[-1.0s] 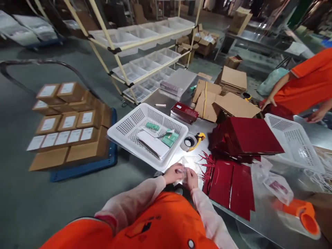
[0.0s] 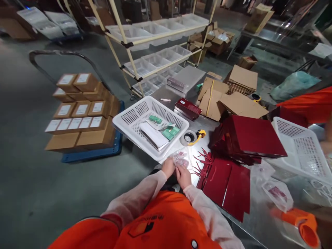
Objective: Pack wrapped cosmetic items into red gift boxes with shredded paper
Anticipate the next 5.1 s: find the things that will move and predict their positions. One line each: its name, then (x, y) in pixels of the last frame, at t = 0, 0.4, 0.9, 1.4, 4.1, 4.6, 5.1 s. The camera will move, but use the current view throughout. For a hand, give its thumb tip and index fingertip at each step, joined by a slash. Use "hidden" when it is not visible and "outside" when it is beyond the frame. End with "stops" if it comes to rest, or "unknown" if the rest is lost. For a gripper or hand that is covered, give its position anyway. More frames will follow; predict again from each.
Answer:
clear plastic bag of pink cosmetics: (180, 158) (185, 158) (185, 159) (188, 157) hidden hidden hidden
white folding cardboard box: (154, 136) (154, 136) (154, 136) (154, 136) hidden (184, 137) (271, 208)
right hand: (177, 167)/(173, 164) (180, 171)/(177, 165) (181, 171)/(179, 165) (185, 171)/(182, 166) (207, 177)/(203, 174) (211, 142)/(205, 131) (277, 202)/(274, 198)

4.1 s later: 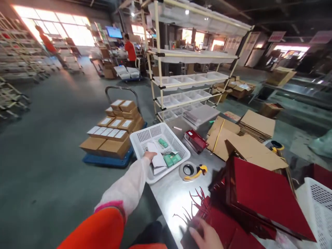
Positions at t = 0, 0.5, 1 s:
white folding cardboard box: hidden (174, 166) (223, 248)
right hand: (192, 228)/(190, 222) (197, 178)/(199, 166) outside

